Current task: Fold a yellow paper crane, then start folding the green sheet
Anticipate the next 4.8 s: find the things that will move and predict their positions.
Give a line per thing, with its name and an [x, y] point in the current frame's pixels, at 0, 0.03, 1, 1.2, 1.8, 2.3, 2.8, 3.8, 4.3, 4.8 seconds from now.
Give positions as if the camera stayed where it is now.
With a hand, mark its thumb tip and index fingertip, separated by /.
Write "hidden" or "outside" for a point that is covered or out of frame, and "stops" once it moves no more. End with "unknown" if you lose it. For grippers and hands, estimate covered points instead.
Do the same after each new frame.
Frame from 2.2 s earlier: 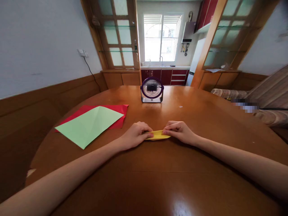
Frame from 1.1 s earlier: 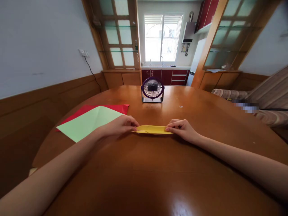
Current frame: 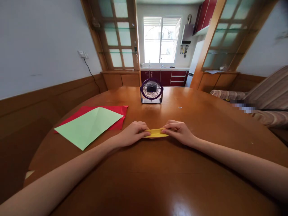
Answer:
left hand: [152, 134]/[150, 138] [152, 133]/[150, 137] [153, 131]/[151, 129] [151, 133]/[151, 133] [154, 137]/[153, 137] [152, 136]/[152, 137] [152, 137]/[150, 138] [137, 141]/[138, 145] [135, 141]/[139, 140] [131, 141]/[131, 145]
right hand: [163, 131]/[160, 132] [164, 130]/[160, 130] [162, 128]/[163, 115] [162, 129]/[163, 126] [160, 134]/[156, 131] [156, 136]/[158, 136] [158, 137]/[158, 136] [164, 138]/[159, 138] [166, 139]/[159, 138] [168, 141]/[158, 139]

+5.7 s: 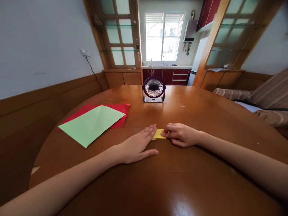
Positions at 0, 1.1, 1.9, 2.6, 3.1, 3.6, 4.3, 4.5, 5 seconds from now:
folded yellow paper: [157, 134] [160, 134] [164, 135] [162, 135] [155, 135] [154, 135] [156, 135] [157, 135] [162, 132]
left hand: [157, 151]/[157, 128] [157, 163]/[160, 134] unknown
right hand: [171, 140]/[161, 138] [176, 140]/[165, 136] [175, 141]/[164, 133] unknown

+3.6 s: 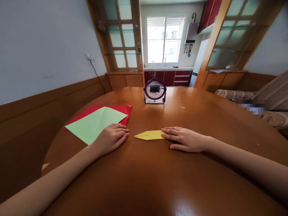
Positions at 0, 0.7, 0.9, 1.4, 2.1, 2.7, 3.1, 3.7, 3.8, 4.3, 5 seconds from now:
folded yellow paper: [155, 135] [157, 135] [157, 136] [162, 132] [160, 128] [158, 131] [159, 130] [160, 135] [160, 135] [159, 136] [161, 138]
left hand: [128, 136]/[131, 136] [138, 132]/[139, 130] [138, 135]/[140, 134] [145, 127]/[143, 129] [148, 129]/[148, 126] [149, 131]/[149, 131] [150, 130]/[150, 129] [143, 124]/[147, 127] [147, 127]/[150, 127] [153, 133]/[153, 137] [148, 127]/[145, 140]
right hand: [171, 149]/[160, 135] [171, 144]/[162, 138] [171, 144]/[163, 139] [168, 133]/[162, 127] [169, 132]/[166, 132] [169, 134]/[162, 132] [169, 134]/[162, 132] [166, 135]/[163, 137] [165, 136]/[163, 137] stops

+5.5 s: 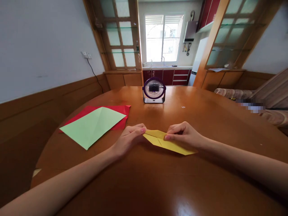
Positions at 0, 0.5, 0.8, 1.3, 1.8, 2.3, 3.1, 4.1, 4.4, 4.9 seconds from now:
left hand: [149, 130]/[148, 141] [157, 140]/[154, 144] [159, 143]/[155, 145] [153, 138]/[149, 141] [149, 133]/[147, 136] [153, 131]/[154, 127] [153, 134]/[154, 128] [160, 164]/[164, 136] [160, 157]/[165, 141] [152, 139]/[159, 141]
right hand: [165, 139]/[166, 143] [164, 142]/[163, 145] [164, 143]/[164, 146] [165, 142]/[167, 147] [166, 139]/[167, 144] [165, 136]/[166, 141] [161, 139]/[160, 138] [172, 154]/[164, 132] [176, 150]/[167, 133] [171, 140]/[161, 137]

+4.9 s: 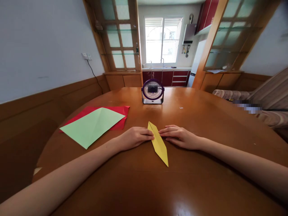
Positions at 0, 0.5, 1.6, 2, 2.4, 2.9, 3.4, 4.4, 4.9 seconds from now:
folded yellow paper: [158, 142] [156, 137] [158, 135] [156, 133] [157, 134] [157, 134] [160, 132] [153, 137] [149, 137]
left hand: [149, 139]/[157, 141] [150, 141]/[153, 134] [154, 132]/[151, 135] [153, 128]/[149, 133] [152, 127]/[146, 122] [150, 127]/[145, 119] [150, 130]/[148, 124] [146, 134]/[148, 135] [142, 135]/[144, 135]
right hand: [167, 140]/[158, 137] [160, 133]/[155, 134] [157, 131]/[158, 131] [156, 127]/[158, 130] [156, 127]/[160, 130] [156, 127]/[156, 125] [159, 127]/[153, 127] [160, 139]/[148, 134] [157, 149]/[146, 135]

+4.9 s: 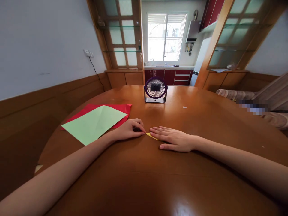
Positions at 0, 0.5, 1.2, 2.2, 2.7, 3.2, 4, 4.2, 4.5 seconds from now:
folded yellow paper: [153, 136] [149, 135] [161, 136] [162, 136] [167, 139] [165, 137] [169, 141] [169, 142] [167, 142]
left hand: [145, 134]/[147, 134] [146, 134]/[148, 134] [148, 134]/[149, 135] [154, 137]/[159, 130] [161, 164]/[167, 135] [160, 162]/[169, 140] [156, 144]/[160, 143] [159, 146]/[159, 144] [161, 151]/[166, 144]
right hand: [161, 149]/[149, 134] [161, 153]/[148, 135] [164, 144]/[155, 124] [170, 141]/[163, 139] [172, 138]/[166, 136] [173, 141]/[166, 140] [172, 137]/[167, 137] [173, 140]/[167, 139] [174, 142]/[166, 142]

